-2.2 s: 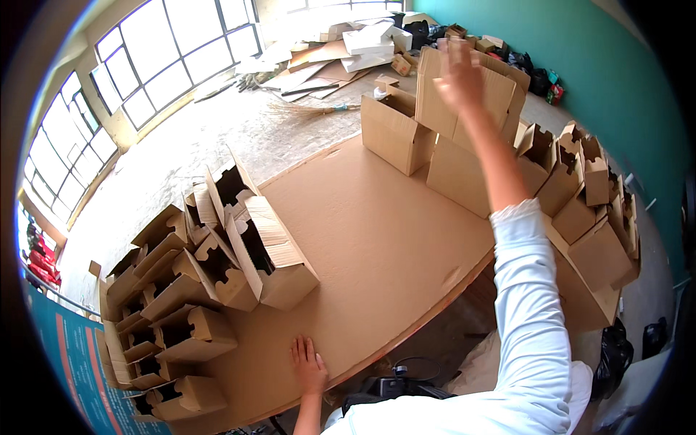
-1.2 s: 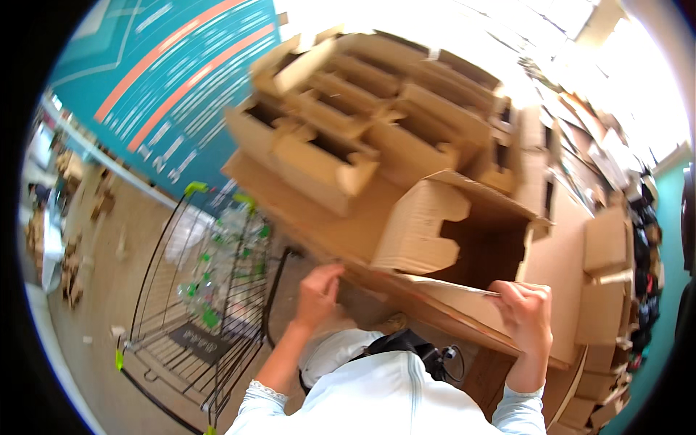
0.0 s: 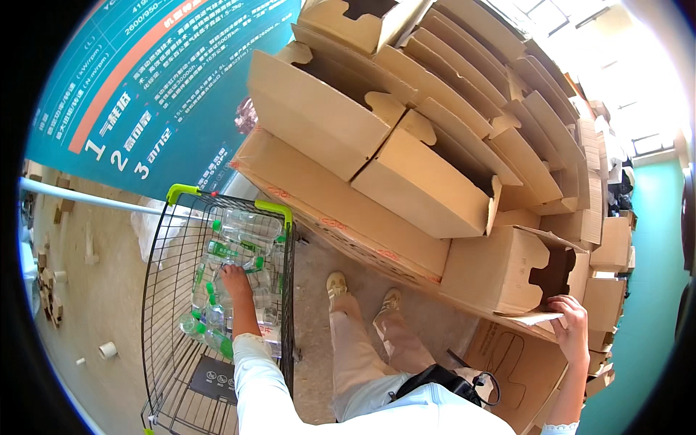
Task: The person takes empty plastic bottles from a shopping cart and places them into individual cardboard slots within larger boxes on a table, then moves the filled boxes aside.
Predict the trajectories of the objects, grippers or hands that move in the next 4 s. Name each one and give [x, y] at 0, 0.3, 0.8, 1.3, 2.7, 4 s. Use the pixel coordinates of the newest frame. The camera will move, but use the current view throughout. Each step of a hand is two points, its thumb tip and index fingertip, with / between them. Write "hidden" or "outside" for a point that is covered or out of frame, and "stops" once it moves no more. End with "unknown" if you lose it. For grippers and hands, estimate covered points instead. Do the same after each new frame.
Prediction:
brown cardboard box: [509, 272] [513, 271] [522, 267] [538, 271] [507, 247] [517, 253]
clear plastic bottle with green cap: [232, 281] [231, 285] [554, 325] [555, 271] hidden [512, 251]
left hand: [240, 276]/[237, 269] [243, 304]/[222, 297] [479, 400]/[475, 215] [535, 291]/[541, 254] [222, 306]/[215, 300] [222, 321]/[202, 313]
right hand: [551, 322]/[553, 307] [548, 320]/[554, 295] [541, 313]/[547, 296] [542, 309]/[546, 303] [554, 298]/[558, 290] [543, 304]/[550, 297]

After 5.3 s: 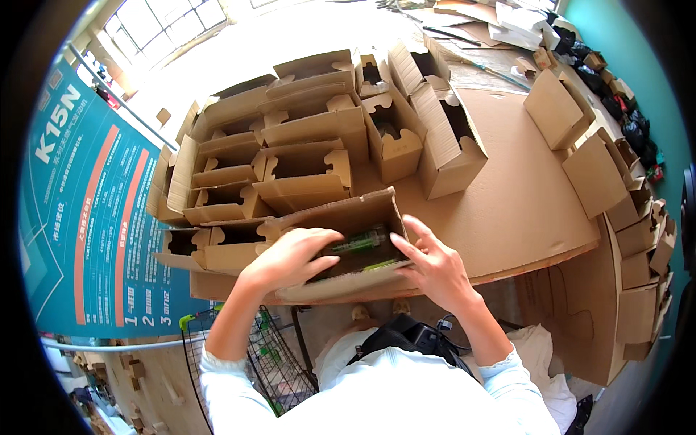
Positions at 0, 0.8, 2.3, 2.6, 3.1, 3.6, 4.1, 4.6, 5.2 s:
brown cardboard box: [337, 248] [328, 256] [518, 186] [506, 131] [468, 87] [465, 81] stops
brown cardboard box: [558, 107] [558, 107] [558, 107] [558, 107] [558, 107] [558, 109] [576, 156] [416, 251] [369, 243]
left hand: [336, 261]/[337, 236] [311, 282]/[294, 246] [484, 202]/[473, 172] [467, 242]/[461, 215] [428, 270]/[427, 248] [421, 269]/[420, 246] [425, 265]/[425, 243] [362, 306]/[360, 297] [272, 366]/[274, 368]
right hand: [400, 273]/[401, 243] [366, 279]/[364, 225] [513, 215]/[539, 184] [485, 142]/[514, 126] [438, 88]/[469, 77] [565, 111]/[566, 104] [585, 202]/[591, 202] [477, 280]/[482, 272] [433, 262]/[435, 254]

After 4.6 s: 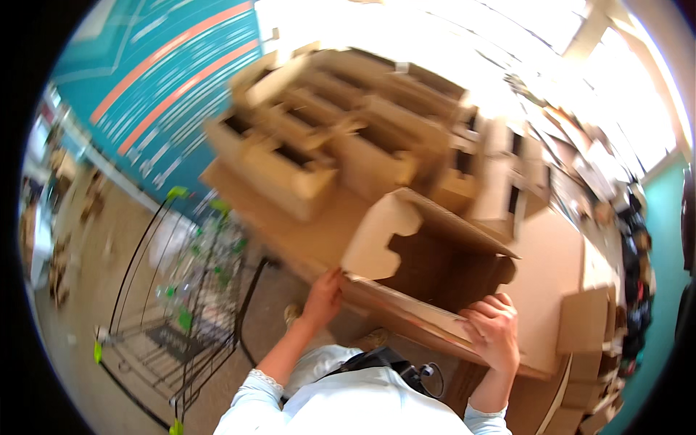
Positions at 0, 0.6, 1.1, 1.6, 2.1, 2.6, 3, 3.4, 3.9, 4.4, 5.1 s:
brown cardboard box: [426, 266] [385, 242] [395, 253] [372, 237] [386, 243] [368, 236] [369, 232] [367, 228] [379, 240] [390, 238] [367, 225]
clear plastic bottle with green cap: hidden [212, 263] [213, 268] [169, 256] [384, 186] [365, 237] [368, 242] [360, 231] stops
left hand: [338, 289]/[342, 281] [213, 288]/[213, 291] [217, 267]/[215, 275] [165, 259]/[180, 253] [375, 233]/[384, 178] [347, 238]/[356, 227] [329, 232]/[334, 231] [179, 187]/[188, 174] [241, 298]/[235, 290] [240, 296]/[236, 293] [129, 233]/[148, 222]
right hand: [457, 322]/[465, 318] [430, 287]/[436, 281] [436, 279]/[444, 282] [401, 291]/[404, 285] [390, 284]/[402, 286] [383, 286]/[387, 289] [385, 274]/[396, 275] [405, 278]/[418, 271] [420, 288]/[429, 282] [418, 287]/[425, 280] [387, 278]/[397, 277]

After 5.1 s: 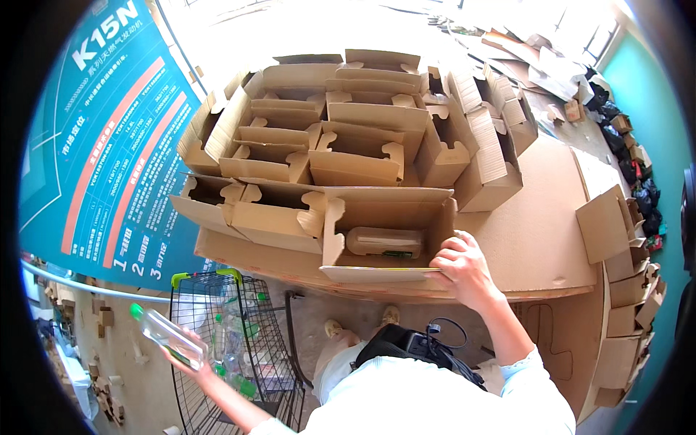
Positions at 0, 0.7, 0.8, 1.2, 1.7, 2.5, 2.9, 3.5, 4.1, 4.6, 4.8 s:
brown cardboard box: [388, 236] [395, 234] [397, 235] [404, 230] [387, 232] [378, 241] [377, 244] [534, 248] [532, 182] [526, 175] [530, 170]
clear plastic bottle with green cap: [172, 337] [391, 245] [385, 251] [412, 239] hidden hidden hidden hidden hidden hidden hidden
left hand: [161, 344]/[172, 323] [371, 268]/[376, 230] [364, 269]/[374, 240] [396, 249]/[391, 221] [342, 232]/[328, 176] [343, 273]/[352, 218] [352, 289]/[340, 268] [501, 259]/[499, 228] [501, 234]/[503, 213] [449, 266]/[457, 250] [442, 276]/[452, 258]
right hand: [427, 275]/[436, 270] [421, 272]/[429, 267] [421, 274]/[429, 269] [441, 267]/[463, 240] [427, 232]/[439, 178] [417, 274]/[399, 206] [419, 275]/[405, 213] [540, 287]/[563, 248] [515, 203]/[547, 189] [522, 175]/[534, 175] [598, 208]/[614, 194]

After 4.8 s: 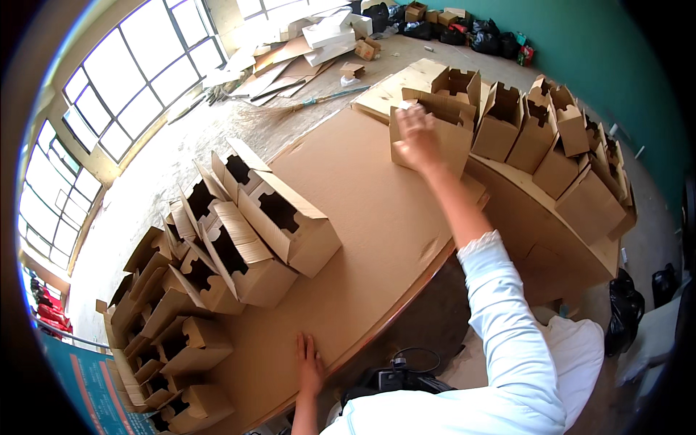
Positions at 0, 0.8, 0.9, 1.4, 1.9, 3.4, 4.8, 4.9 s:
brown cardboard box: [433, 136] [415, 290] [379, 312] [253, 366] [264, 352] [256, 381] [250, 385] [248, 384]
clear plastic bottle with green cap: hidden hidden hidden hidden outside [160, 433] [273, 366] [271, 366]
left hand: [318, 356]/[311, 337] [321, 350]/[313, 330] [322, 349]/[312, 331] outside outside outside/[156, 415] [263, 389]/[264, 387] [263, 390]/[261, 389]
right hand: [398, 143]/[399, 110] [485, 302]/[481, 299] [452, 319]/[439, 320] [290, 384]/[287, 383] [282, 393]/[277, 385] [295, 401]/[298, 389] [283, 399]/[284, 393] [281, 398]/[282, 392]

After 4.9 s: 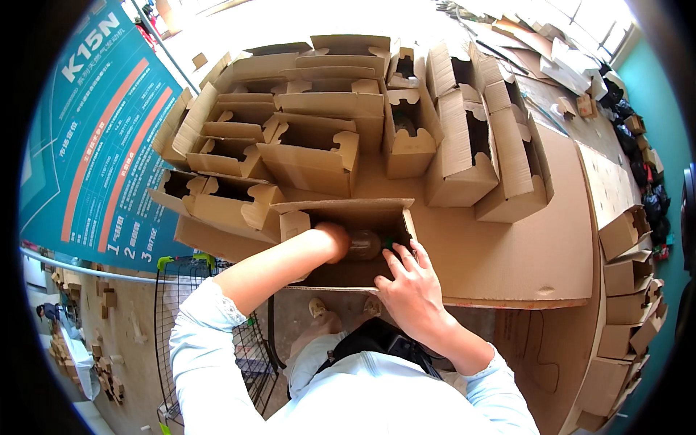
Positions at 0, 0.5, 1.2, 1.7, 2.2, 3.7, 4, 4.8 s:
brown cardboard box: [347, 244] [351, 237] [380, 255] [367, 252] [344, 241] stops
clear plastic bottle with green cap: [362, 244] [342, 244] [342, 244] [342, 244] [342, 244] [342, 244] [342, 244] hidden
clear plastic bottle with green cap: hidden hidden [235, 330] [238, 330] [163, 332] [351, 270] hidden hidden
left hand: [333, 257]/[329, 253] [166, 257]/[179, 236] [253, 317]/[250, 324] [233, 319]/[235, 322] [153, 332]/[161, 317] [281, 282]/[270, 247] [293, 258]/[265, 216] [311, 294]/[308, 265]
right hand: [383, 291]/[387, 285] [391, 277]/[392, 270] [424, 294]/[416, 283] [408, 292]/[404, 284] [395, 289]/[392, 264] [396, 284]/[411, 257] [393, 241]/[403, 198] [396, 286]/[374, 212]

